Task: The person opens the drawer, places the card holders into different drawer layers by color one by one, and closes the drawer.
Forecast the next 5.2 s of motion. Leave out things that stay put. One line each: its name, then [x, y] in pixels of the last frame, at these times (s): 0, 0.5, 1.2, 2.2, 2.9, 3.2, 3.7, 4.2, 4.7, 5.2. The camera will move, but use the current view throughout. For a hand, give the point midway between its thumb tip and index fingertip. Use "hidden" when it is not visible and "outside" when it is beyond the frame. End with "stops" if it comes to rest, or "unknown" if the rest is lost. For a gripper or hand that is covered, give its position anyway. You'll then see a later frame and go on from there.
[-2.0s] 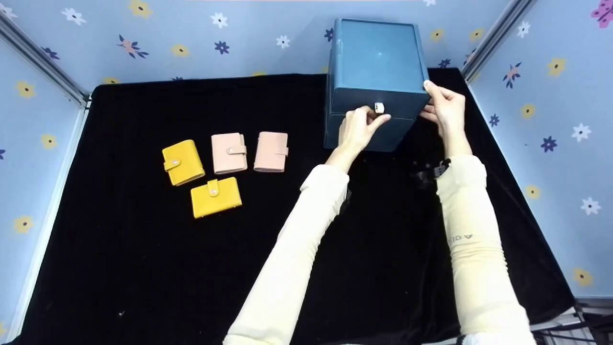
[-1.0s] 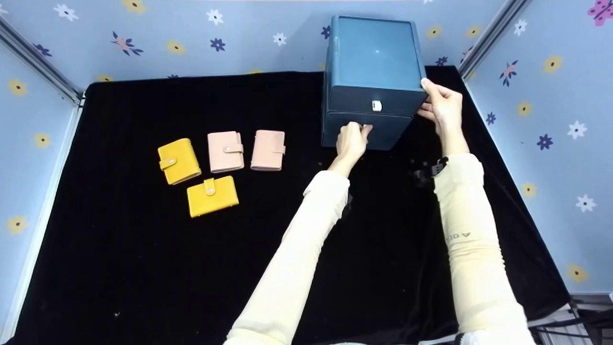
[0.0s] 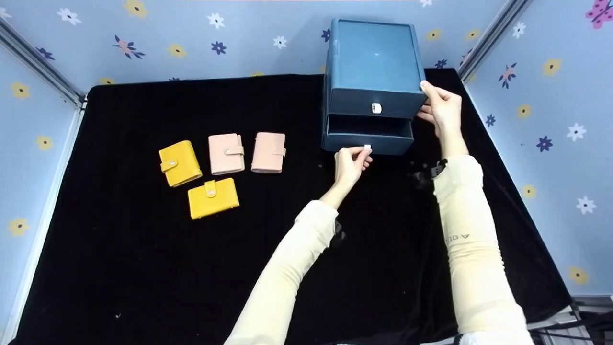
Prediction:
blue plastic drawer with white tab: [369, 138] [369, 145] [370, 156] stops
left hand: [364, 146] [364, 157] [367, 175] [366, 186] [333, 191] [315, 185] [292, 172] [272, 155] [265, 145] [265, 147]

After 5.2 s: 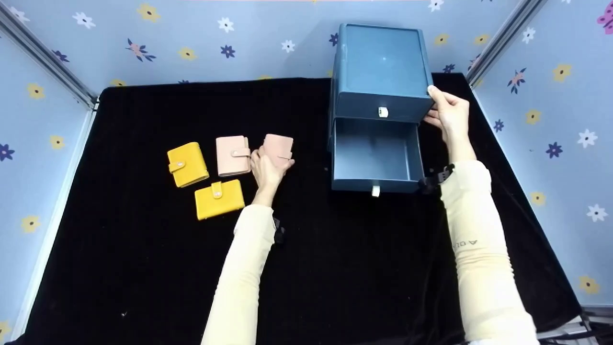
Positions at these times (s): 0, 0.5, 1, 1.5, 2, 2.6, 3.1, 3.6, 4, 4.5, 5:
pink card holder: [277, 153] [277, 153] [276, 155] [284, 152] [296, 150] [326, 146] [354, 142] [372, 142] [382, 144] [376, 162] [376, 162]
left hand: [272, 149] [271, 152] [269, 154] [274, 151] [283, 151] [310, 149] [338, 144] [358, 142] [368, 143] [370, 141] [352, 132]

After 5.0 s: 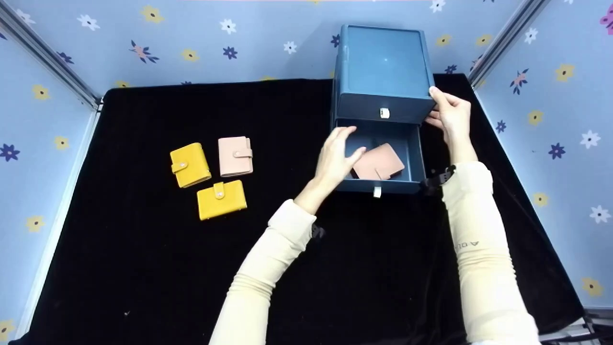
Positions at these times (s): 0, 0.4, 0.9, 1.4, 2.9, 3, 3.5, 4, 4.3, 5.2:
pink card holder: [235, 156] [235, 156] [235, 156] [235, 156] [235, 155] [235, 155] [235, 154] [236, 154] [239, 152] [265, 155]
left hand: [354, 133] [328, 129] [298, 132] [274, 141] [235, 148] [235, 148] [234, 149] [234, 149] [236, 146] [261, 152]

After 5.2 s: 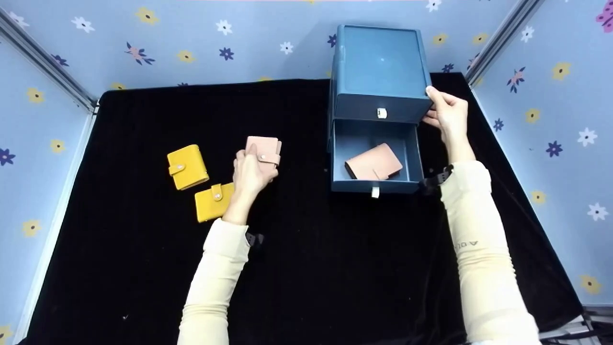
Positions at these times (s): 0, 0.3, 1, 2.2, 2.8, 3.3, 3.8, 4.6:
pink card holder: [262, 156] [274, 155] [309, 153] [361, 142] [366, 157] [358, 157] stops
left hand: [258, 154] [268, 155] [301, 155] [354, 143] [363, 140] [367, 144] [372, 154] [371, 185]

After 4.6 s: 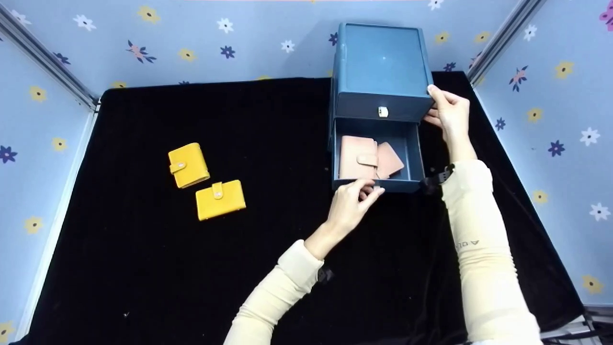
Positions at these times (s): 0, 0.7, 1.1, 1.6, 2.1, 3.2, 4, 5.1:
blue plastic drawer with white tab: [377, 167] [377, 167] [377, 167] [377, 166] [377, 158] [377, 136] [377, 129] [375, 129]
left hand: [372, 183] [370, 195] [373, 194] [373, 191] [372, 181] [368, 142] [368, 134] [364, 149]

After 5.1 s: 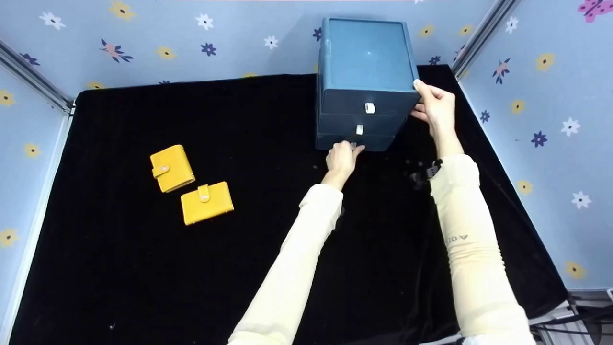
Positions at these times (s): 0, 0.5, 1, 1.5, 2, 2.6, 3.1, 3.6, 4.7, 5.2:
blue plastic drawer with white tab: [358, 143] [358, 142] [357, 142] [357, 142] [356, 148] [357, 156] [357, 163] [359, 171] stops
left hand: [352, 146] [349, 145] [346, 146] [347, 144] [347, 151] [349, 165] [350, 177] [352, 189] [350, 201] [338, 206]

